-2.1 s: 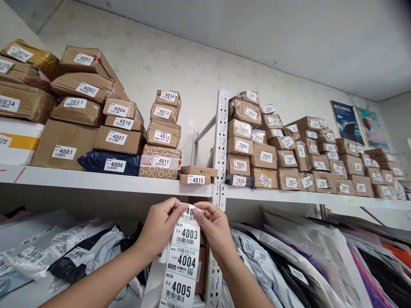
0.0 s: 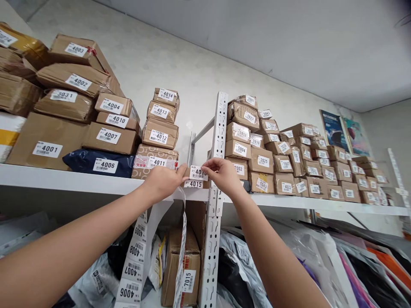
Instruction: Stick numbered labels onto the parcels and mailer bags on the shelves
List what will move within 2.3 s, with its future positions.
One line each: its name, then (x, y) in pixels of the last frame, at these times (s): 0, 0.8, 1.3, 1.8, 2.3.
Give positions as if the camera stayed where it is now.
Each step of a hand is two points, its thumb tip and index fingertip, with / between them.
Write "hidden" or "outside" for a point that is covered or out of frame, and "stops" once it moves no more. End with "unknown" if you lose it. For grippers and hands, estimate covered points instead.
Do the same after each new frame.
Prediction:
long strip of numbered labels: (136, 254) (136, 253) (135, 259) (140, 264) (147, 256)
white label 4016: (198, 174) (200, 170) (199, 172) (199, 194) (195, 194)
left hand: (186, 178)/(180, 169) (186, 175)/(180, 165) (190, 179)/(184, 161) (188, 194)/(192, 186) (186, 196)/(189, 188)
right hand: (202, 168)/(203, 170) (196, 175)/(193, 166) (203, 177)/(201, 168) (204, 198)/(201, 189) (202, 199)/(199, 190)

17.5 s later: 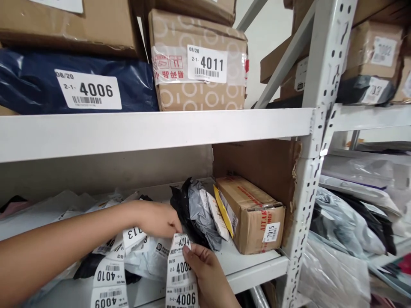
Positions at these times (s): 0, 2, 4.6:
long strip of numbered labels: (181, 275) (184, 274) (208, 276)
black mailer bag: (182, 208) (179, 221) (175, 215)
white label 4005: (180, 269) (182, 261) hidden
white label 4006: (182, 298) (184, 293) (206, 264)
left hand: (172, 233)/(178, 247) (161, 249)/(177, 235) (182, 232)/(183, 238)
right hand: (185, 246)/(179, 257) (185, 266)/(178, 262) (211, 274)/(203, 259)

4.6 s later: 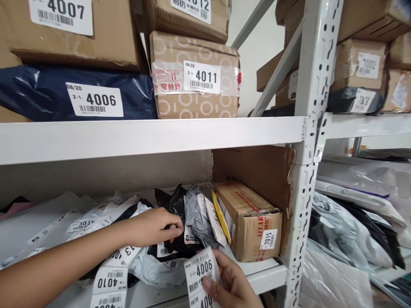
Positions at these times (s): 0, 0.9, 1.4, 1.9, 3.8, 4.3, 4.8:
long strip of numbered labels: (203, 281) (182, 271) (191, 279) (207, 283) hidden hidden hidden
black mailer bag: (172, 218) (170, 206) (170, 206) (176, 201) (174, 195) stops
white label 4006: (201, 269) (186, 235) (186, 239) hidden hidden (173, 244) (173, 244)
white label 4007: (204, 299) (180, 260) (186, 264) (205, 278) (187, 225) stops
left hand: (179, 236)/(180, 241) (182, 229)/(178, 228) (180, 229)/(181, 224) (182, 219)/(180, 225) (188, 238)/(185, 221) (190, 226)/(182, 220) (192, 210)/(180, 218)
right hand: (205, 278)/(198, 264) (187, 236)/(193, 255) (193, 265)/(202, 283) (212, 281)/(208, 272) unknown

